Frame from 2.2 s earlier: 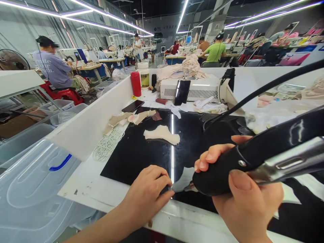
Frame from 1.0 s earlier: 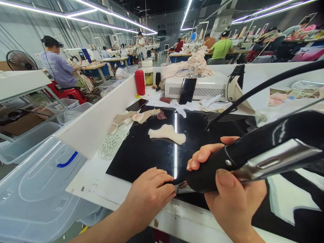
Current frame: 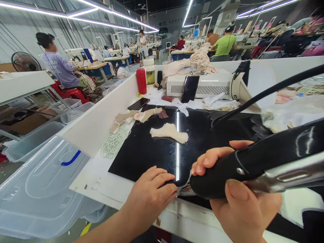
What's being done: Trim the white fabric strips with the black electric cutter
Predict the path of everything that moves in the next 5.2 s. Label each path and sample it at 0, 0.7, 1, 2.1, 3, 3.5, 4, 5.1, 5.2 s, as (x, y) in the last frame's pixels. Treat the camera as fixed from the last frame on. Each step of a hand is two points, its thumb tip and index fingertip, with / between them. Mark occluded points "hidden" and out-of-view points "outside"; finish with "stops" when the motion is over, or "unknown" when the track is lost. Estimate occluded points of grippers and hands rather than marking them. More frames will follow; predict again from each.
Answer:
black electric cutter: (263, 165) (248, 163) (248, 162) (283, 159) (264, 146) (261, 150) (262, 161) (258, 170) (274, 167)
sheer white fabric piece: (182, 187) (175, 192) (176, 192) (199, 186) (201, 186) (201, 188) (199, 191) (191, 189) (195, 185)
left hand: (176, 190)/(176, 190) (171, 198)/(177, 195) (174, 198)/(177, 195) (175, 179)/(180, 178) (190, 207)/(203, 177) (190, 215)/(203, 176) (190, 218)/(203, 177) (189, 211)/(206, 181) (188, 205)/(199, 184)
right hand: (217, 167)/(230, 148) (213, 165)/(223, 147) (215, 164)/(223, 146) (251, 151)/(269, 134) (234, 143)/(253, 131) (232, 146)/(252, 133) (239, 156)/(253, 139) (232, 169)/(242, 149) (249, 164)/(256, 143)

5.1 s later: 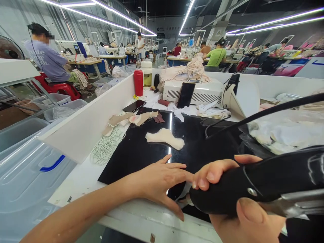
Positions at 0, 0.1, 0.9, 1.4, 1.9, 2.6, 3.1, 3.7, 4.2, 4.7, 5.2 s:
black electric cutter: (263, 186) (276, 182) (305, 149) (287, 147) (280, 149) (300, 176) (294, 180) (307, 166) (282, 170) (286, 183) (294, 174)
sheer white fabric piece: (186, 196) (190, 192) (185, 173) (186, 180) (185, 183) (185, 182) (185, 184) (193, 188) (187, 191) (191, 190) (196, 183)
left hand: (183, 219)/(200, 187) (182, 212)/(193, 190) (171, 160)/(174, 163) (187, 192)/(189, 175) (191, 209)/(191, 174) (191, 211)/(192, 174) (192, 211)/(194, 175) (188, 186)/(189, 189) (189, 200)/(194, 192) (189, 200)/(195, 190) (187, 205)/(195, 196)
right hand: (242, 185)/(243, 161) (256, 179)/(255, 154) (254, 149)/(262, 140) (240, 149)/(250, 138) (236, 149)/(248, 141) (259, 172)/(265, 154) (258, 177)/(265, 159) (271, 156)/(296, 147) (246, 169)/(256, 150) (262, 181)/(270, 158) (264, 164)/(273, 150)

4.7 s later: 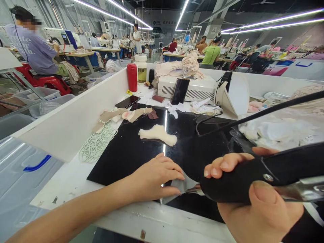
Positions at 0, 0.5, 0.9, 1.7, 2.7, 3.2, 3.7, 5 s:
black electric cutter: (271, 177) (280, 169) (274, 176) (300, 169) outside outside hidden hidden
sheer white fabric piece: (182, 186) (187, 178) (186, 179) (188, 184) (190, 181) (185, 182) (180, 176) (158, 133)
left hand: (180, 195)/(186, 185) (179, 200)/(187, 190) (178, 201)/(188, 190) (184, 210)/(188, 194) (181, 209)/(189, 191) (170, 174)/(173, 172) (174, 171)/(171, 170) (153, 132)/(153, 134)
right hand: (249, 176)/(257, 153) (251, 159)/(260, 145) (244, 169)/(252, 152) (264, 158)/(285, 146) (266, 152)/(287, 145) (275, 152)/(267, 149) unknown

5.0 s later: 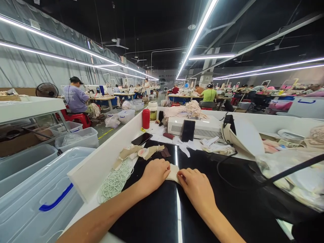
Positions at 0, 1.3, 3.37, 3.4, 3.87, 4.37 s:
left hand: (168, 171)/(168, 173) outside (239, 242)/(216, 233) (237, 241)/(214, 232) (214, 227)/(200, 220) outside

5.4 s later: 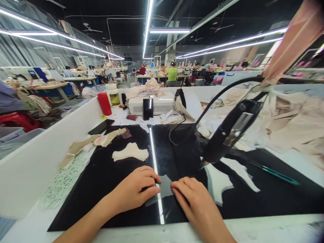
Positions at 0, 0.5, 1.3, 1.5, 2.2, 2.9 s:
left hand: (159, 189)/(152, 201) (154, 184)/(153, 194) (154, 183)/(156, 192) (154, 183)/(156, 193) (153, 183)/(155, 192) (153, 186)/(157, 194)
right hand: (174, 188)/(170, 191) (221, 163)/(223, 162) (219, 161)/(222, 157) (218, 160)/(221, 156) (222, 156)/(225, 153) outside/(317, 162)

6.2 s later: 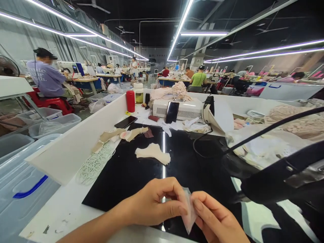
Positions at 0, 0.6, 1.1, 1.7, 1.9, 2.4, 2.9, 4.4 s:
sheer white fabric piece: hidden hidden (192, 190) (192, 190) (192, 190) (184, 198) (184, 199) (186, 195)
sheer white fabric piece: (188, 209) (193, 209) (189, 203) (187, 200) (188, 201) (185, 203) (184, 204) (188, 200)
left hand: (191, 210)/(179, 211) (200, 207)/(184, 206) (183, 197)/(183, 196) (174, 194)/(179, 203) (174, 197)/(182, 204) (176, 195)/(179, 203) (174, 198)/(176, 205) (190, 206)/(190, 203)

